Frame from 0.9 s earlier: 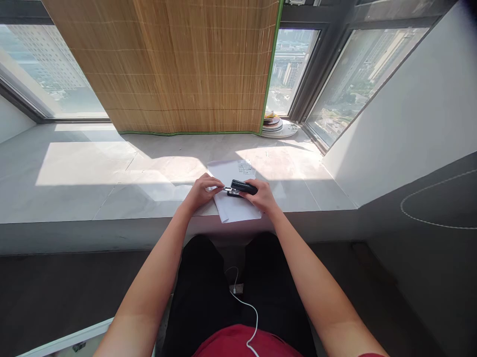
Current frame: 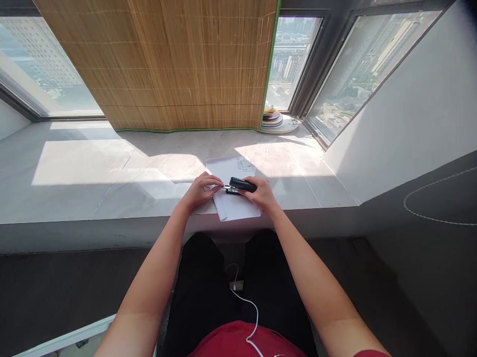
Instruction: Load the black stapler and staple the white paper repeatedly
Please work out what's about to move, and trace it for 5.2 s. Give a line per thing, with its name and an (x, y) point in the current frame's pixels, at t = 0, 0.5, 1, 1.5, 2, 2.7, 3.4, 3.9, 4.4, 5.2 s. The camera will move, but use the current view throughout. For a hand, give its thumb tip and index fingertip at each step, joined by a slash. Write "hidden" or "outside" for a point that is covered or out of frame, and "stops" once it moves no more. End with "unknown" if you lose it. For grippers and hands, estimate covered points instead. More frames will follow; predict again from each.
black stapler: (241, 186) (239, 194) (231, 180) (265, 180) (268, 180) (227, 182) (199, 183) (242, 179) (237, 178) (274, 175)
white paper sheets: (234, 193) (234, 193) (231, 191) (264, 188) (266, 186) (228, 190) (199, 190) (241, 186) stops
left hand: (221, 187)/(225, 187) (223, 194)/(221, 183) (207, 176)/(208, 178) (204, 176)/(206, 178) (150, 175)/(140, 173) (150, 176)/(139, 175) (148, 177)/(139, 174) (150, 177)/(139, 174) (165, 175)/(172, 169) (215, 182)/(217, 175)
right hand: (239, 191)/(240, 184) (235, 198)/(234, 191) (228, 184)/(229, 179) (265, 183)/(266, 178) (298, 163)/(294, 166) (221, 162)/(221, 153) (199, 170)/(200, 174) (241, 165)/(240, 170) (236, 184)/(235, 173) (276, 178)/(269, 167)

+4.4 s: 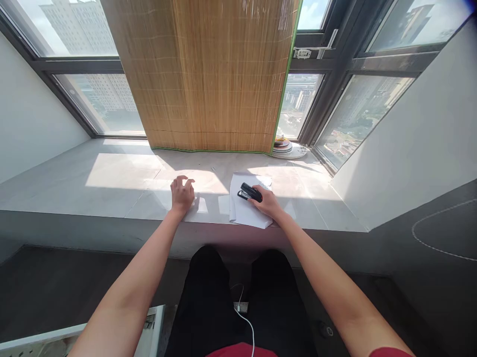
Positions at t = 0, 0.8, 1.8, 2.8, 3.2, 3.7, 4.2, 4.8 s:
black stapler: (250, 193) (284, 194) (274, 183) (271, 181) stops
left hand: (190, 186)/(195, 181) (230, 196)/(232, 190) (259, 199)/(268, 190) (263, 202)/(271, 193) stops
right hand: (249, 199)/(249, 189) (286, 197)/(280, 187) (274, 186)/(269, 175) (276, 184)/(267, 175) (276, 184)/(267, 175) (275, 184)/(266, 178) (276, 185)/(265, 178) (276, 189)/(261, 181)

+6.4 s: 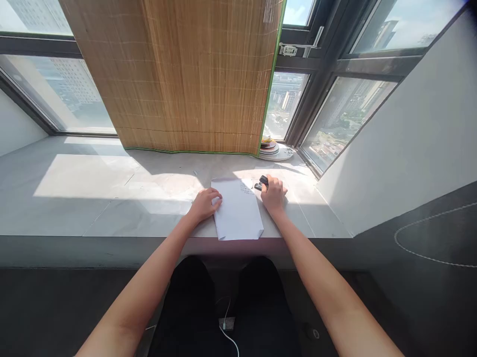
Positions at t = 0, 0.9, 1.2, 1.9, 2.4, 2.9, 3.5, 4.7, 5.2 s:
black stapler: (263, 183) (235, 200) (237, 200) (236, 199) (207, 208) (239, 200) (237, 203) stops
small strip of staples: hidden hidden hidden hidden hidden (196, 197) hidden (271, 176) (271, 176)
left hand: (220, 200)/(222, 199) (221, 209)/(217, 196) (220, 208)/(217, 195) (192, 185)/(201, 182) (181, 195)/(192, 185) (183, 195)/(192, 184) (182, 195)/(192, 184) (183, 187)/(190, 192) (203, 177)/(198, 181)
right hand: (265, 187)/(266, 176) (242, 205)/(243, 193) (249, 206)/(247, 203) (238, 204)/(237, 197) (211, 217)/(198, 217) (238, 204)/(244, 199) (191, 202)/(187, 207) (265, 194)/(267, 188) (263, 197)/(266, 189)

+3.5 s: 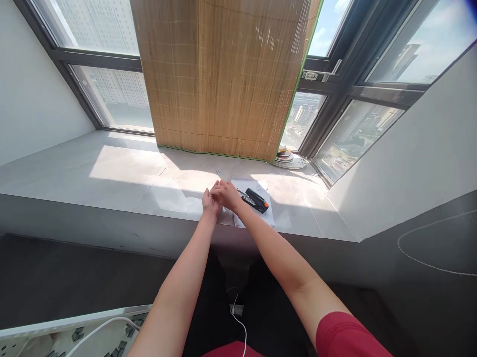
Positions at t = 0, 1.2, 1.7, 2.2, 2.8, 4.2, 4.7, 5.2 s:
left hand: (208, 188)/(217, 179) (209, 181)/(216, 186) (226, 175)/(222, 178) (223, 190)/(223, 191) (232, 193)/(234, 195) (237, 199)/(241, 199) (241, 204)/(246, 198) (241, 199)/(239, 199)
right hand: (216, 194)/(212, 198) (279, 196)/(281, 191) (278, 198)/(280, 192) (283, 198)/(280, 196) (255, 202)/(252, 194) stops

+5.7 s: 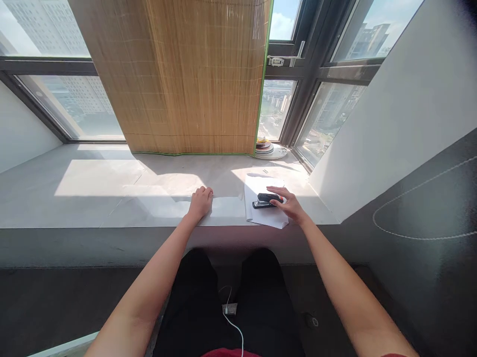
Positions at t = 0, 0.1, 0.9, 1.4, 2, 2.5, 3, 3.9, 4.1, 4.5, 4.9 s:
black stapler: (268, 200) (268, 201) (259, 204) (199, 202) (199, 202) (196, 200) (236, 197) (265, 186) stops
white paper sheets: (266, 202) (266, 201) (255, 204) (197, 204) (198, 202) (197, 201) (234, 198) (233, 199) (234, 200) (232, 201) (236, 204)
left hand: (209, 192)/(212, 195) (193, 190)/(193, 187) (173, 192)/(168, 187) (170, 192)/(168, 187) (169, 192)/(169, 187) (169, 192)/(169, 187) (169, 193)/(168, 187) (207, 181)/(208, 182) (230, 177)/(232, 173) (227, 172)/(230, 174) (225, 172)/(227, 175)
right hand: (273, 197)/(269, 190) (289, 185)/(284, 185) (245, 181)/(246, 175) (195, 179)/(196, 172) (263, 181)/(264, 186) (195, 201)/(196, 194) (234, 200)/(236, 196) (265, 187)/(264, 181) (266, 187)/(264, 181) (265, 186)/(264, 182) (262, 184)/(264, 181)

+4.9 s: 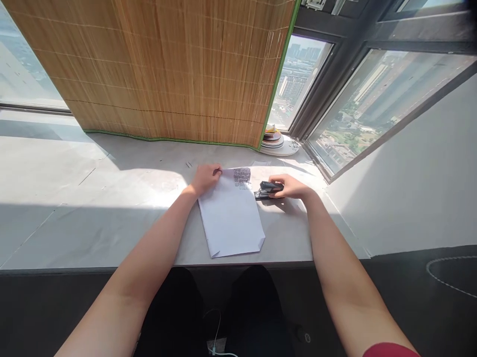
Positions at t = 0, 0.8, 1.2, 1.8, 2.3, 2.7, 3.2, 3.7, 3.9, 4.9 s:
black stapler: (270, 190) (257, 186) (254, 185) (253, 186) (252, 186) (252, 185) (250, 186) (251, 187) (253, 184) (250, 172)
left hand: (218, 172)/(221, 176) (248, 200)/(248, 189) (249, 198)/(248, 191) (248, 196)/(244, 191) (249, 195)/(248, 190) stops
right hand: (269, 195)/(272, 191) (251, 172)/(253, 185) (252, 172)/(253, 186) (246, 172)/(259, 183) (249, 174)/(260, 183) (248, 175)/(259, 183) (246, 176)/(255, 185) (240, 179)/(250, 188) (248, 169)/(257, 182) (250, 170)/(258, 176)

